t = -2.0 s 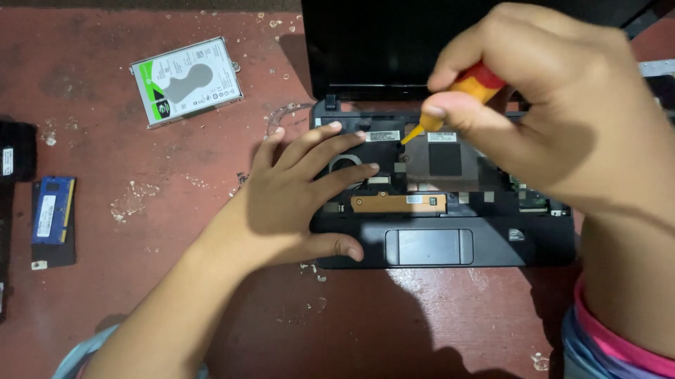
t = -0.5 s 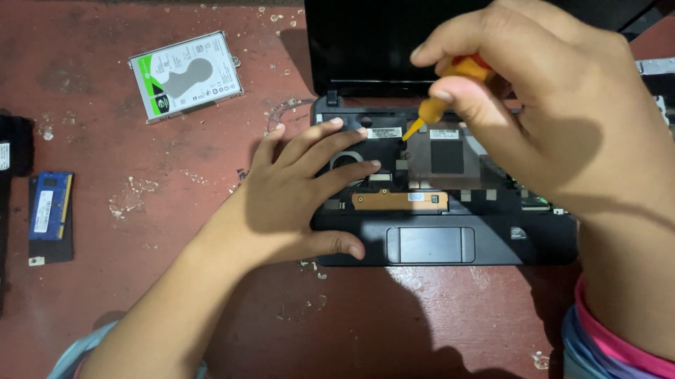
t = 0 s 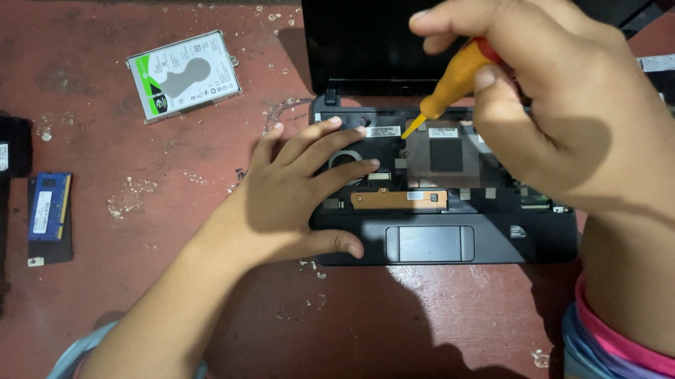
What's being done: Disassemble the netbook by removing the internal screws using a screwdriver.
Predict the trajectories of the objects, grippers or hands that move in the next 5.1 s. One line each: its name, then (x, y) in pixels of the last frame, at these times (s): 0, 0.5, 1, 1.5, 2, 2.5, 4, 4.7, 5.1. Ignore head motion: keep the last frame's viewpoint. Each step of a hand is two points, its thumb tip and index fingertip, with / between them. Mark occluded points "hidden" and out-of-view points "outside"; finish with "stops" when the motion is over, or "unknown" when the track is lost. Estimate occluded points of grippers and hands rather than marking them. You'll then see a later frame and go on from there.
yellow screwdriver with red cap: (451, 86) (446, 89) (435, 103) (436, 98) (433, 91) (440, 84) (536, 110) (483, 130) (480, 129)
left hand: (364, 256)/(371, 165) (364, 254)/(370, 164) (364, 252)/(373, 164) (365, 255)/(371, 164) (365, 251)/(372, 161) (356, 254)/(367, 164) (260, 128)/(257, 119) (266, 136)/(254, 129) (265, 135)/(253, 125)
right hand: (498, 75)/(431, 21) (453, 66)/(432, 34) (415, 84)/(439, 86) (462, 96)/(406, 47) (456, 88)/(431, 65) (402, 79)/(452, 57) outside/(580, 52) (653, 172)/(621, 86) (613, 196)/(609, 79)

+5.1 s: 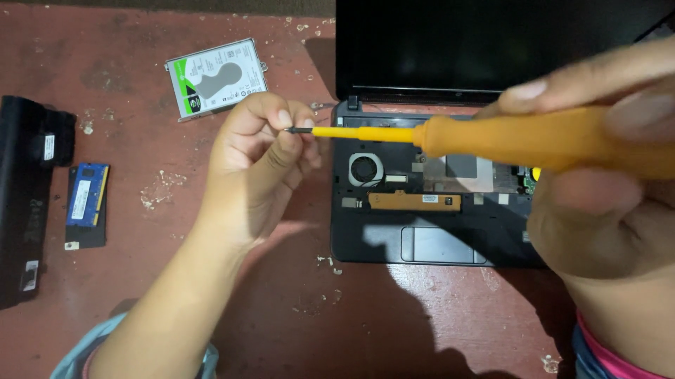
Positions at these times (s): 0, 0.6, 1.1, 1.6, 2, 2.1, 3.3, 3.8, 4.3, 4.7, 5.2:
yellow screwdriver with red cap: (501, 138) (477, 148) (457, 135) (406, 162) (387, 170) (373, 179) (353, 166) (355, 168) (342, 191) (345, 184) (354, 186)
left hand: (296, 138)/(285, 129) (325, 152)/(321, 128) (345, 220)/(351, 154) (342, 226)/(345, 151) (342, 225)/(345, 151) (343, 225)/(346, 152) (345, 218)/(344, 159) (346, 221)/(351, 147) (348, 231)/(351, 160) (349, 233)/(345, 147) (350, 237)/(350, 161)
right hand: (623, 200)/(620, 97) (535, 204)/(571, 121) (478, 132)/(514, 87) (395, 184)/(414, 133) (374, 193)/(388, 146) (368, 206)/(370, 159) (369, 152)/(331, 136) (346, 164)/(334, 152) (347, 184)/(315, 180) (366, 180)/(311, 163) (362, 180)/(341, 174)

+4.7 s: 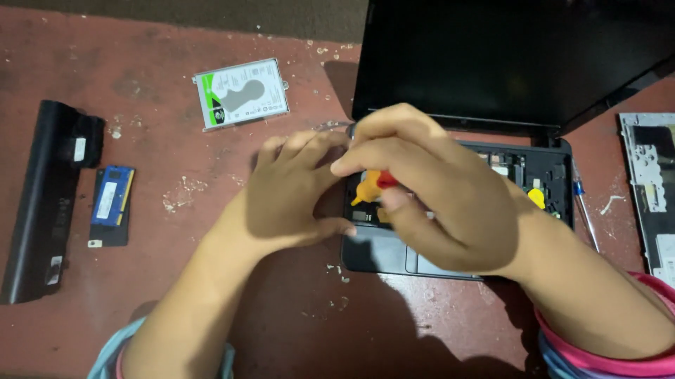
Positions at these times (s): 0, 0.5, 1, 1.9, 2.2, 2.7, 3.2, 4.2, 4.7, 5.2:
yellow screwdriver with red cap: (370, 186) (376, 189) (388, 170) (384, 187) (382, 193) (381, 193) (379, 192) (377, 192) (376, 200) (368, 190)
left hand: (357, 236)/(358, 154) (359, 238)/(362, 167) (359, 233)/(365, 164) (350, 221)/(363, 170) (360, 230)/(365, 155) (341, 215)/(362, 172) (356, 230)/(366, 156) (357, 226)/(365, 162) (349, 219)/(361, 172) (354, 228)/(361, 159)
right hand: (390, 184)/(340, 167) (384, 184)/(365, 178) (402, 173)/(365, 137) (369, 221)/(351, 200) (400, 191)/(345, 175) (369, 229)/(348, 206) (411, 187)/(343, 166) (408, 190)/(342, 167) (356, 212)/(370, 200) (390, 188)/(339, 160)

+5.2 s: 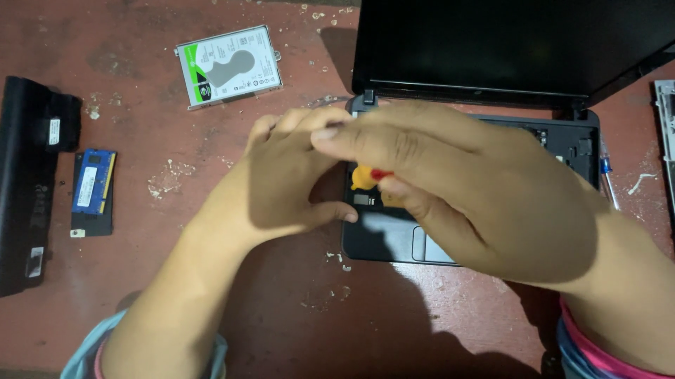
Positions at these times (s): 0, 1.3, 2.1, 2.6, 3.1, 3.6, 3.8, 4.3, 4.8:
yellow screwdriver with red cap: (366, 176) (360, 188) (363, 182) (360, 167) (370, 159) (366, 165) (364, 167) (364, 147) (373, 162)
left hand: (355, 216)/(361, 140) (350, 218)/(357, 149) (351, 201)/(345, 171) (352, 214)/(356, 136) (349, 215)/(361, 138) (349, 215)/(362, 138) (351, 217)/(359, 140) (351, 214)/(362, 148) (347, 219)/(358, 147)
right hand: (393, 174)/(332, 141) (389, 180)/(317, 166) (330, 207)/(356, 173) (368, 165)/(331, 152) (345, 175)/(385, 161) (325, 167)/(361, 169) (403, 170)/(354, 157) (356, 156)/(387, 135) (329, 157)/(417, 179)

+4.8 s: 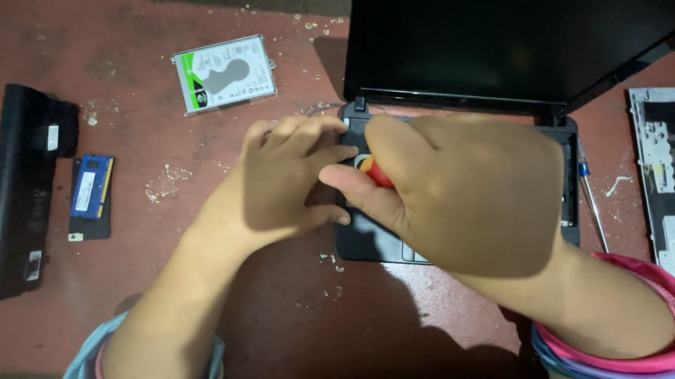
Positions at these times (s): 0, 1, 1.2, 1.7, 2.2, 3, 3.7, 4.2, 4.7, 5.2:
yellow screwdriver with red cap: (370, 168) (374, 158) (369, 159) (383, 152) (395, 151) (391, 147) (379, 166) (491, 136) (502, 218) (497, 238)
left hand: (343, 222)/(354, 152) (350, 222)/(351, 147) (345, 220)/(353, 139) (300, 186)/(319, 134) (248, 163)/(276, 148) (225, 160)/(256, 170) (239, 161)/(240, 178) (249, 150)/(275, 157) (345, 160)/(344, 148) (350, 172)/(344, 157)
right hand: (327, 164)/(412, 184) (356, 143)/(420, 177) (360, 125)/(426, 158) (384, 123)/(432, 144) (398, 131)/(439, 154) (398, 116)/(439, 137) (380, 183)/(364, 150) (579, 136)/(546, 103) (571, 275)/(552, 221) (573, 300)/(552, 240)

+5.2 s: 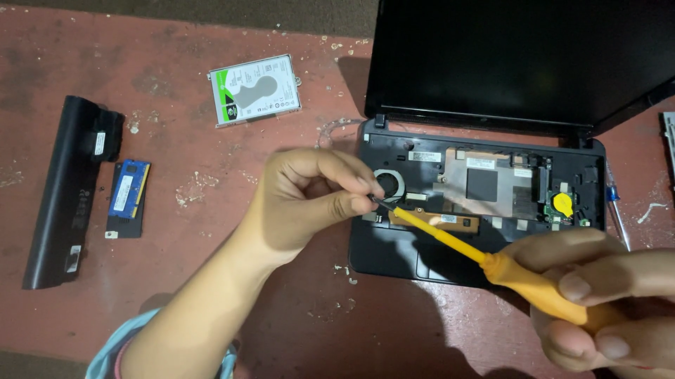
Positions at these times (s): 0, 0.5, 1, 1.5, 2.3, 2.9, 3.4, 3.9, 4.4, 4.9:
yellow screwdriver with red cap: (517, 279) (511, 261) (550, 206) (507, 200) (432, 189) (448, 183) (442, 181) (448, 187) (454, 191) (468, 171)
left hand: (370, 205)/(364, 191) (367, 199)/(364, 186) (393, 204)/(393, 140) (384, 252)/(397, 206) (383, 248)/(391, 206) (383, 244)/(387, 204) (386, 247)/(398, 203) (384, 247)/(397, 204) (388, 246)/(398, 203) (392, 250)/(402, 207)
right hand: (598, 352)/(575, 288) (527, 307)/(612, 306) (607, 233)/(591, 191) (507, 215)/(568, 182) (444, 193)/(412, 177) (401, 200)/(490, 181) (404, 171)/(458, 171) (425, 180)/(474, 198) (447, 180)/(470, 191) (499, 162)/(462, 157)

